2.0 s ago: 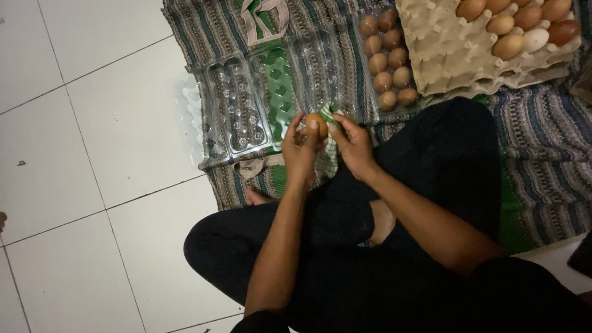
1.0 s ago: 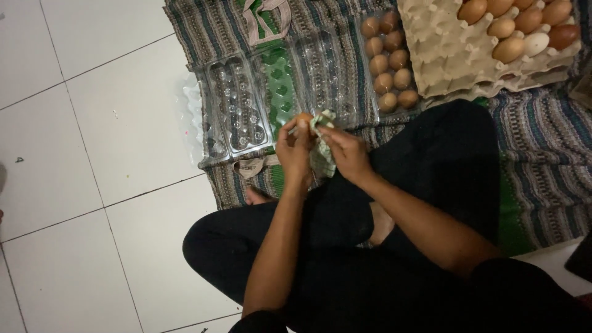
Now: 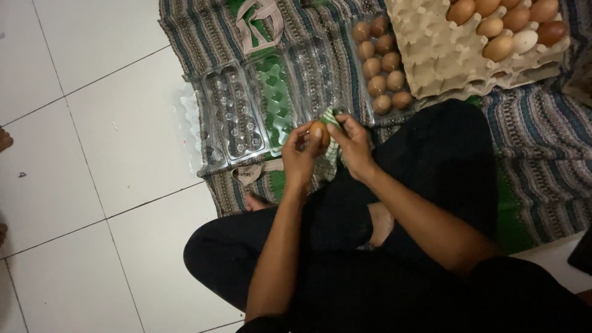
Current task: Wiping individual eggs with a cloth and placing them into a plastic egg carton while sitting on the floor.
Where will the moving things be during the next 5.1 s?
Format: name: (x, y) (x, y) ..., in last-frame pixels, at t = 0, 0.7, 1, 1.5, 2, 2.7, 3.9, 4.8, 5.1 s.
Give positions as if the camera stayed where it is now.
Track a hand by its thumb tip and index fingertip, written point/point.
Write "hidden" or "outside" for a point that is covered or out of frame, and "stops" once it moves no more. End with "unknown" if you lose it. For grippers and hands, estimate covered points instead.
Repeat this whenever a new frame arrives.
brown egg: (319, 132) (321, 134) (299, 127) (311, 133) (316, 136) (322, 133) (317, 134) (297, 128) (313, 125)
green and white checked cloth: (329, 142) (328, 145) (318, 142) (324, 146) (326, 149) (330, 142) (327, 144) (318, 135) (329, 135)
left hand: (320, 129)/(311, 121) (320, 130)/(311, 122) (294, 127)/(290, 122) (310, 126)/(303, 119) (316, 131)/(311, 120) (326, 130)/(318, 121) (313, 130)/(305, 126) (290, 124)/(288, 124) (309, 117)/(303, 117)
right hand: (328, 125)/(331, 117) (332, 123)/(326, 115) (319, 139)/(313, 128) (327, 133)/(323, 124) (328, 127)/(321, 118) (333, 123)/(330, 114) (332, 127)/(325, 116) (317, 142)/(307, 129) (321, 136)/(328, 125)

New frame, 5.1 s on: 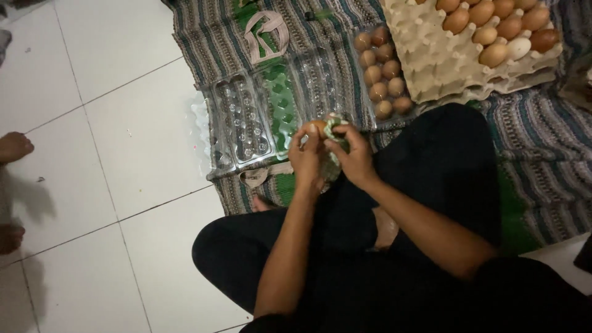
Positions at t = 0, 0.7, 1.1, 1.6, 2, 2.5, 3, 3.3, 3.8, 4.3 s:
brown egg: (317, 130) (308, 131) (317, 133) (317, 134) (319, 136) (314, 134) (306, 135) (300, 135) (312, 137) (303, 137)
green and white checked cloth: (333, 140) (328, 138) (331, 150) (330, 152) (330, 152) (328, 152) (323, 152) (321, 144) (328, 148) (323, 149)
left hand: (314, 122)/(308, 123) (302, 126)/(300, 125) (310, 128)/(307, 125) (310, 128)/(305, 125) (313, 130)/(306, 126) (308, 129)/(300, 124) (303, 132)/(293, 125) (296, 133)/(289, 127) (312, 134)/(300, 124) (303, 136)/(293, 132)
right hand: (326, 140)/(332, 129) (323, 143)/(316, 135) (329, 136)/(331, 123) (332, 138)/(330, 125) (332, 137)/(328, 124) (329, 137)/(324, 124) (325, 150)/(320, 135) (324, 151)/(317, 137) (328, 140)/(325, 126) (326, 145)/(321, 134)

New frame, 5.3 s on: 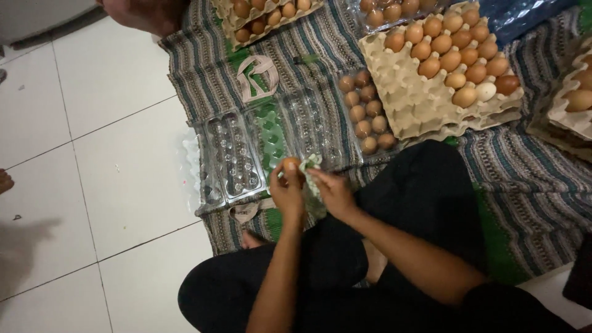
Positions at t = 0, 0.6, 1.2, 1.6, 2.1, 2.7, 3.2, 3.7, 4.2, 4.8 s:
brown egg: (291, 166) (292, 166) (289, 165) (302, 167) (309, 170) (305, 168) (308, 171) (305, 169) (291, 164) (292, 165)
left hand: (290, 165)/(283, 163) (292, 163)/(289, 162) (287, 162)/(282, 160) (302, 162)/(295, 158) (309, 165)/(302, 159) (305, 163)/(300, 158) (305, 165)/(301, 159) (304, 164)/(299, 158) (290, 160)/(283, 157) (291, 160)/(287, 156)
right hand: (314, 179)/(308, 171) (311, 173)/(304, 163) (314, 178)/(304, 167) (319, 170)/(313, 160) (321, 166)/(312, 156) (320, 166)/(312, 155) (321, 166)/(314, 155) (318, 167)/(311, 155) (309, 174)/(303, 165) (312, 175)/(302, 166)

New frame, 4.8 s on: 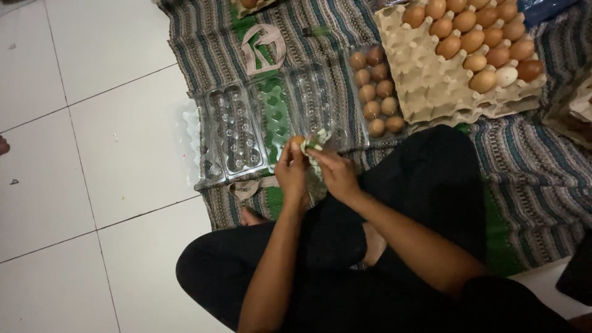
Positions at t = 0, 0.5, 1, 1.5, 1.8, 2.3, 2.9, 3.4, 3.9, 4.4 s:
brown egg: (297, 145) (295, 145) (301, 145) (307, 145) (294, 142) (291, 143) (298, 146) (298, 145) (303, 145) (315, 148)
green and white checked cloth: (314, 153) (315, 152) (316, 157) (319, 156) (309, 149) (308, 148) (311, 151) (314, 150) (317, 156) (327, 158)
left hand: (297, 141)/(292, 136) (296, 141)/(292, 138) (304, 140)/(296, 135) (308, 140)/(304, 134) (300, 137)/(293, 132) (294, 136)/(287, 133) (303, 143)/(297, 133) (299, 143)/(294, 137) (307, 143)/(300, 137) (321, 147)/(314, 136)
right hand: (317, 157)/(308, 147) (320, 160)/(308, 148) (314, 159)/(312, 141) (315, 152)/(314, 135) (307, 164)/(305, 147) (305, 168)/(301, 148) (312, 161)/(309, 147) (313, 155)/(307, 140) (324, 151)/(317, 139) (334, 131)/(323, 129)

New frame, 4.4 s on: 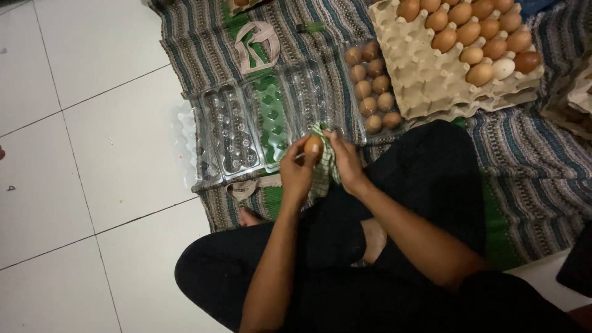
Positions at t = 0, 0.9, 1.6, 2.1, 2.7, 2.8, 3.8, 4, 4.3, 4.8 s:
brown egg: (313, 146) (293, 140) (299, 139) (288, 137) (300, 141) (286, 140) (309, 143) (285, 139) (312, 143) (310, 142)
green and white checked cloth: (325, 156) (309, 147) (313, 153) (308, 146) (315, 152) (310, 146) (319, 160) (308, 145) (321, 160) (318, 160)
left hand: (318, 145)/(311, 134) (295, 142)/(289, 133) (301, 138)/(293, 133) (292, 137)/(288, 132) (303, 140)/(297, 132) (288, 138)/(287, 136) (310, 142)/(299, 135) (285, 139)/(275, 136) (318, 142)/(306, 134) (314, 142)/(304, 136)
right hand: (331, 129)/(320, 127) (308, 163)/(301, 145) (317, 155)/(314, 139) (303, 169)/(300, 147) (316, 151)/(310, 135) (302, 170)/(295, 148) (322, 145)/(318, 131) (301, 172)/(299, 148) (323, 142)/(316, 129) (323, 143)/(318, 134)

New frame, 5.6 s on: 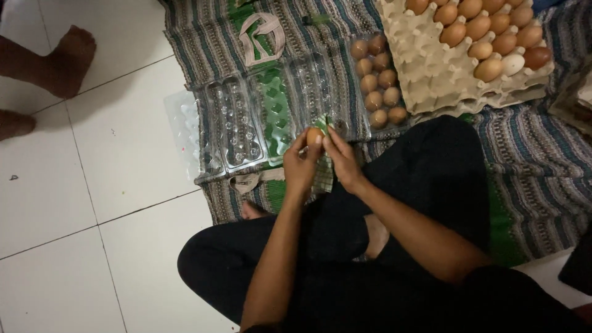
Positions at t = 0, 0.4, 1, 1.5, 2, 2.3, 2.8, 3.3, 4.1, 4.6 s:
brown egg: (314, 138) (289, 132) (293, 134) (297, 135) (315, 141) (300, 134) (296, 134) (294, 135) (305, 137) (289, 133)
green and white checked cloth: (324, 154) (310, 140) (312, 141) (314, 148) (324, 152) (315, 146) (312, 144) (310, 142) (319, 144) (311, 139)
left hand: (321, 137)/(310, 126) (290, 132)/(281, 128) (293, 130)/(286, 127) (301, 135)/(295, 131) (318, 140)/(311, 132) (304, 135)/(297, 126) (297, 133)/(291, 126) (295, 134)/(289, 128) (311, 139)/(301, 131) (290, 135)/(278, 128)
right hand: (324, 137)/(324, 126) (307, 163)/(304, 138) (319, 151)/(306, 135) (332, 142)/(314, 134) (333, 130)/(321, 125) (324, 144)/(311, 134) (323, 148)/(311, 135) (318, 150)/(307, 139) (322, 141)/(314, 128) (310, 158)/(302, 139)

